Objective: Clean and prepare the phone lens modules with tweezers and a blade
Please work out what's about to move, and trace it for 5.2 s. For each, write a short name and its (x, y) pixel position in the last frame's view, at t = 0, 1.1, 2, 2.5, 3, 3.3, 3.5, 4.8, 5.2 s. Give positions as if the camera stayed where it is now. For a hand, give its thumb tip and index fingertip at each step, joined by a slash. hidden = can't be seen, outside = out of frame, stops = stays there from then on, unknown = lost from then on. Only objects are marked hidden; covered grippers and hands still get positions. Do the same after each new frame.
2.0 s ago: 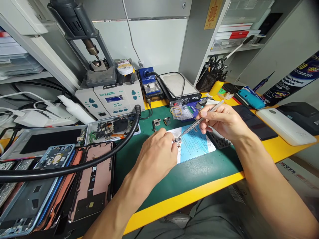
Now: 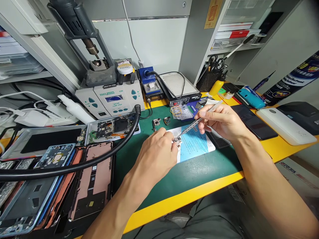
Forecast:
slim metal blade tool: (199, 119) (200, 119) (200, 119) (201, 120) (200, 119) (206, 122) stops
right hand: (200, 114)/(200, 121) (200, 115)/(201, 121) (200, 115)/(200, 118) (201, 116)/(203, 120) (201, 115)/(203, 120) (200, 111)/(195, 127) (196, 115)/(194, 132) stops

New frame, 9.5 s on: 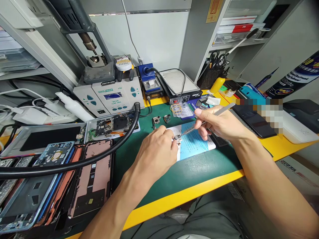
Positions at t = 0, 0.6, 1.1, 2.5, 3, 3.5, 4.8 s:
left hand: (172, 141)/(173, 143) (172, 140)/(172, 143) (172, 140)/(172, 143) (174, 141)/(175, 142) (179, 143)/(175, 140) stops

